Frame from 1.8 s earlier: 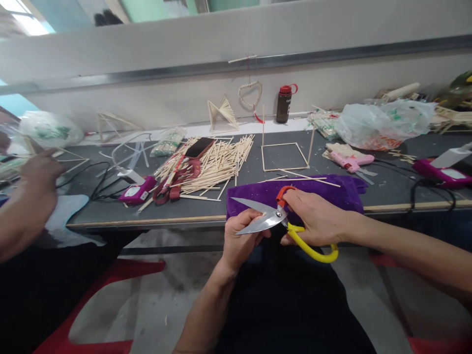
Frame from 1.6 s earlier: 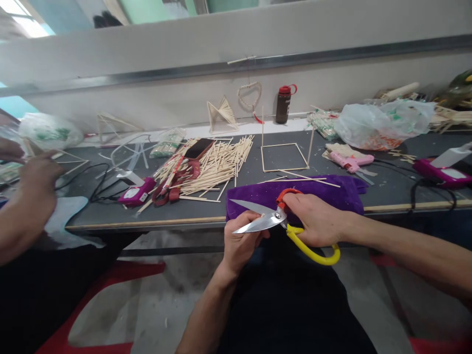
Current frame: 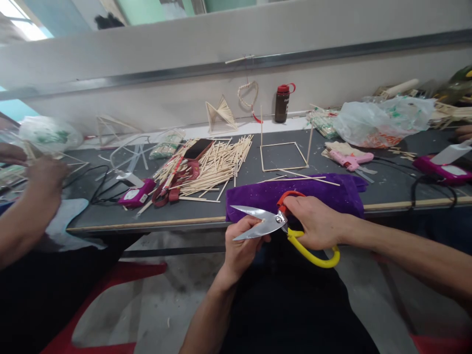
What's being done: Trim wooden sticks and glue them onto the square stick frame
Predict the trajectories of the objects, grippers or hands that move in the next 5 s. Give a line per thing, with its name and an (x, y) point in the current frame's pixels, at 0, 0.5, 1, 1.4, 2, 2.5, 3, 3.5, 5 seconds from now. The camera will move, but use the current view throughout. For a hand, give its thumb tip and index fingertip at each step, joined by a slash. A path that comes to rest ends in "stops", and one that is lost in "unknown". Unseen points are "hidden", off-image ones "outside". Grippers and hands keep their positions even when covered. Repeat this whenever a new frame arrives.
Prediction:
scissors with red and yellow handles: (280, 220) (279, 220) (281, 224) (281, 219) (288, 205) (282, 211) (283, 219) (283, 223) (284, 226)
left hand: (265, 224)/(266, 235) (265, 225)/(264, 228) (264, 229)/(269, 245) (266, 223)/(268, 232) (273, 205)/(274, 210) (267, 214)/(267, 216) (269, 221)/(269, 228) (271, 229)/(271, 234) (271, 229)/(272, 240)
right hand: (290, 234)/(288, 219) (282, 248)/(285, 216) (284, 252)/(285, 221) (289, 235)/(289, 219) (292, 219)/(296, 207) (285, 241)/(288, 209) (286, 249)/(287, 218) (291, 239)/(290, 222) (291, 252)/(290, 223)

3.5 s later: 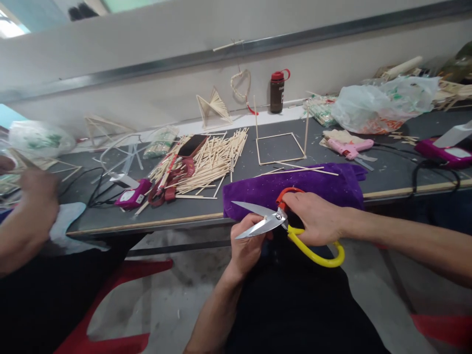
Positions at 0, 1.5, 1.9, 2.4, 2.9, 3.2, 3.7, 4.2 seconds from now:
left hand: (267, 224)/(268, 228) (267, 224)/(270, 235) (266, 226)/(268, 231) (267, 223)/(266, 231) (267, 228)/(268, 238) (266, 229)/(267, 236) (265, 224)/(262, 228) (260, 218)/(256, 223)
right hand: (289, 233)/(287, 216) (289, 246)/(287, 216) (290, 234)/(289, 218) (284, 249)/(286, 216) (287, 248)/(286, 220) (289, 239)/(289, 222) (282, 247)/(285, 216) (278, 246)/(280, 210)

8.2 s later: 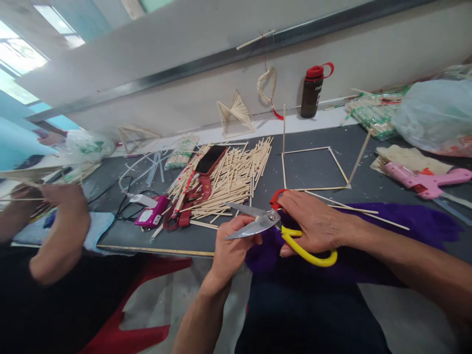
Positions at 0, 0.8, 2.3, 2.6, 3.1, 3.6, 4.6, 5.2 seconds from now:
scissors with red and yellow handles: (273, 216) (274, 228) (277, 243) (279, 251) (284, 258) (285, 264) (293, 278) (297, 246)
left hand: (260, 224)/(260, 237) (260, 239)/(262, 260) (259, 254)/(264, 270) (260, 261)/(265, 279) (266, 271)/(271, 287) (268, 274)/(263, 274) (277, 289)/(276, 292) (270, 277)/(276, 274)
right hand: (281, 257)/(279, 216) (282, 257)/(283, 230) (287, 286)/(283, 238) (288, 290)/(285, 247) (297, 278)/(295, 255) (296, 308)/(293, 254) (307, 313)/(302, 272) (308, 266)/(312, 252)

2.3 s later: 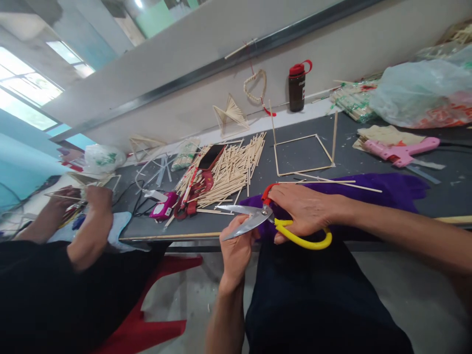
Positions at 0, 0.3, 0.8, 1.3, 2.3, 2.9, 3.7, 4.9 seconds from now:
scissors with red and yellow handles: (267, 212) (268, 218) (273, 225) (274, 229) (281, 238) (285, 216) (385, 176) (373, 181)
thin wooden stick: hidden hidden hidden hidden hidden (259, 237) (312, 145) (322, 184)
left hand: (250, 220)/(256, 233) (252, 226)/(258, 241) (257, 232)/(263, 247) (260, 237)/(257, 239) (267, 246)/(268, 252) (261, 237)/(267, 237) (312, 152)/(322, 132) (282, 186)/(280, 186)
right hand: (275, 243)/(272, 209) (276, 246)/(274, 216) (285, 239)/(283, 222) (283, 259)/(281, 221) (292, 262)/(288, 233) (295, 230)/(298, 219) (349, 188)/(352, 184) (345, 190)/(348, 185)

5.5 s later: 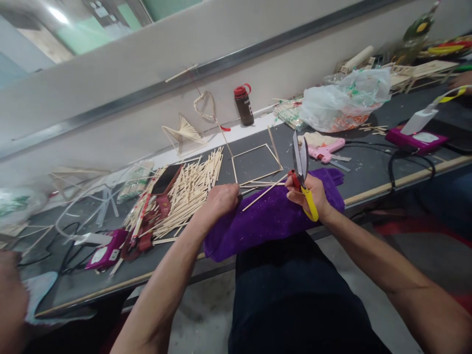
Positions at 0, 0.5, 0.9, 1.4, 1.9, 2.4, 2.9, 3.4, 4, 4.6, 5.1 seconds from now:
scissors with red and yellow handles: (302, 182) (306, 182) (306, 180) (310, 179) (309, 181) (307, 182) (306, 183) (305, 185) (299, 181) (275, 230) (290, 261)
thin wooden stick: (265, 192) (265, 192) (265, 192) (274, 180) (262, 176) (251, 172) (206, 176) (206, 176) (190, 192) (189, 235) (178, 274)
thin wooden stick: (260, 183) (238, 179) (274, 176) (275, 173) (268, 171) (253, 172) (202, 176) (200, 177) (142, 207) (177, 241) (160, 285)
left hand: (235, 196)/(237, 196) (238, 185)/(237, 188) (270, 185)/(271, 184) (268, 185)/(268, 187) (255, 182)/(254, 186) (255, 175)/(256, 177) (209, 173)/(209, 175) (215, 178)/(215, 181) (205, 185)/(208, 191) (232, 221)/(233, 221) (225, 229)/(227, 228)
right hand: (284, 197)/(288, 188) (288, 191)/(289, 187) (287, 194)/(292, 190) (291, 191)/(293, 187) (291, 191)/(293, 188) (288, 192)/(292, 190) (286, 194)/(289, 189) (286, 196)/(289, 191) (279, 194)/(285, 190) (257, 253)/(262, 253) (265, 269)/(277, 272)

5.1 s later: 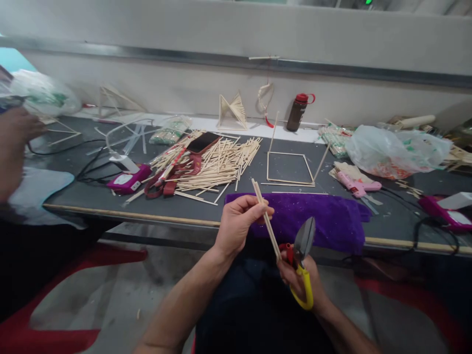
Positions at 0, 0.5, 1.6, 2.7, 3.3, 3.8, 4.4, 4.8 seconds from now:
scissors with red and yellow handles: (300, 264) (280, 268) (284, 273) (281, 282) (280, 276) (308, 253) (348, 262) (323, 264)
thin wooden stick: (265, 219) (257, 234) (252, 286) hidden (251, 295) (262, 274) (308, 184) (309, 187)
thin wooden stick: (268, 218) (259, 234) (250, 286) hidden hidden (267, 259) (289, 257) (276, 263)
left hand: (270, 206)/(268, 207) (256, 207)/(256, 208) (270, 277)/(267, 276) (272, 284)/(272, 293) (277, 279)/(270, 285) (268, 277)/(260, 284) (300, 187)/(296, 188) (303, 193)/(305, 190)
right hand: (273, 260)/(282, 268) (266, 274)/(270, 269) (283, 303)/(286, 268) (289, 295)/(285, 280) (286, 291)/(283, 276) (308, 273)/(315, 261) (334, 277)/(335, 266) (316, 282)/(323, 272)

